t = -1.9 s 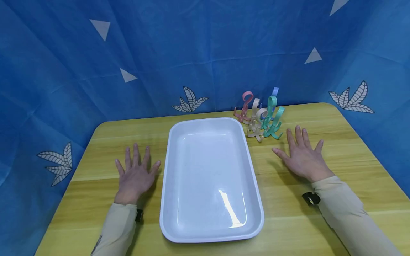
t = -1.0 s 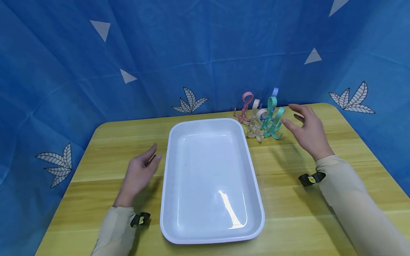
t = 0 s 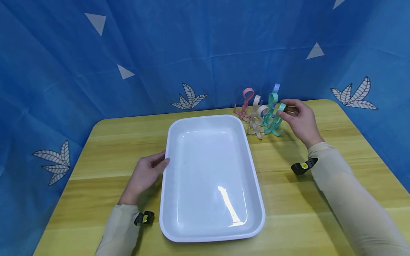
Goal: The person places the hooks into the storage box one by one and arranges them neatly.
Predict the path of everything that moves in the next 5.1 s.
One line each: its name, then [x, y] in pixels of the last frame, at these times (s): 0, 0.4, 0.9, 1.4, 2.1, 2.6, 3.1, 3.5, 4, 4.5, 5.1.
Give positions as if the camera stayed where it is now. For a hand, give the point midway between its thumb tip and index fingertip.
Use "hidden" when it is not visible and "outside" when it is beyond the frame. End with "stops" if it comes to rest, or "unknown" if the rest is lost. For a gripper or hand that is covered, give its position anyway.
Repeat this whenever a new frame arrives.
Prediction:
green plastic hook: [275, 122] [278, 123] [291, 122] [277, 122] [238, 127] [221, 133] [211, 132] [204, 137] [197, 138] [202, 153] [202, 153]
right hand: [280, 106] [283, 107] [297, 104] [286, 106] [241, 112] [219, 119] [210, 119] [201, 124] [193, 126] [190, 127] [209, 125]

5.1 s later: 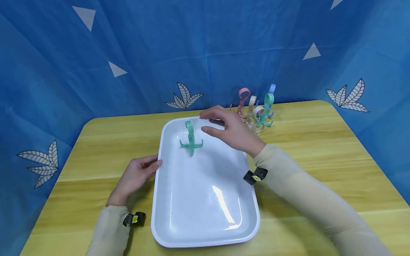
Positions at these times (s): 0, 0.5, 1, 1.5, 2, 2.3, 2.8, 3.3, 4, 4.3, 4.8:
beige plastic hook: [255, 121] [255, 121] [255, 121] [255, 121] [255, 121] [290, 157] [287, 154] [296, 157] [298, 155] [288, 152] [261, 156]
left hand: [166, 159] [173, 184] stops
right hand: [203, 125] [244, 135] [266, 125] [268, 119] [266, 120] [265, 120] [267, 122] [272, 123] [274, 121] [266, 120] [245, 130]

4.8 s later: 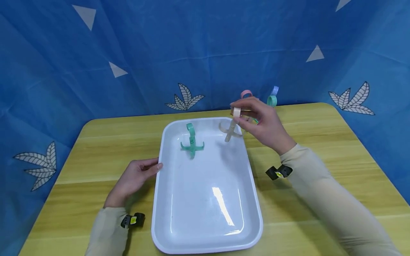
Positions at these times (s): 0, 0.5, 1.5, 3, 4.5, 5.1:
beige plastic hook: [233, 124] [225, 130] [222, 136] stops
blue plastic hook: [274, 92] [274, 92] [274, 92] [274, 92] [274, 92] [269, 105]
right hand: [235, 113] [226, 117] [223, 123] [239, 112] [279, 83] [276, 85]

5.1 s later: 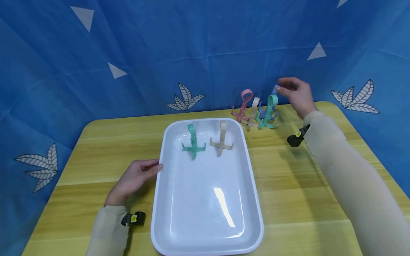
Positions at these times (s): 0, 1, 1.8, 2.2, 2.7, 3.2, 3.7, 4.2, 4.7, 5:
blue plastic hook: [270, 103] [275, 100] [294, 97] [297, 102] [293, 115] [285, 126] [277, 134] [261, 140] [225, 157] [212, 159]
right hand: [277, 84] [280, 86] [301, 79] [307, 84] [302, 96] [289, 109] [280, 117] [264, 125] [224, 141] [209, 145]

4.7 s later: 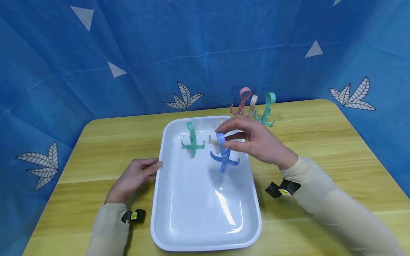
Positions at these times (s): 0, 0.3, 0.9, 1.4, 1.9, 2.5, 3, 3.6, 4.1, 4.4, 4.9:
blue plastic hook: [224, 153] [211, 156] [198, 161] stops
green plastic hook: [267, 111] [267, 111] [267, 111] [267, 111] [267, 111] [267, 111] [267, 111] [267, 111] [262, 109] [264, 108] [275, 103]
right hand: [223, 137] [209, 142] [193, 149] [194, 149] [201, 142] [245, 109] [277, 88] [272, 91] [270, 94] [271, 95] [283, 91]

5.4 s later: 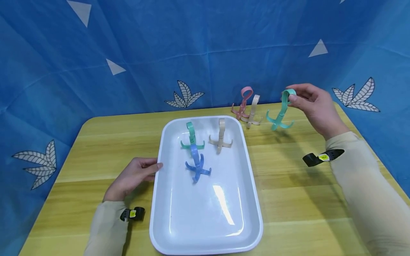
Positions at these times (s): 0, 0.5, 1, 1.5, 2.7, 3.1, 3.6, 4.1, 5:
green plastic hook: [283, 112] [279, 124] [277, 129] [261, 139] [226, 162] stops
right hand: [287, 94] [282, 105] [281, 112] [265, 122] [223, 149] [223, 148] [231, 141] [248, 130] [263, 113]

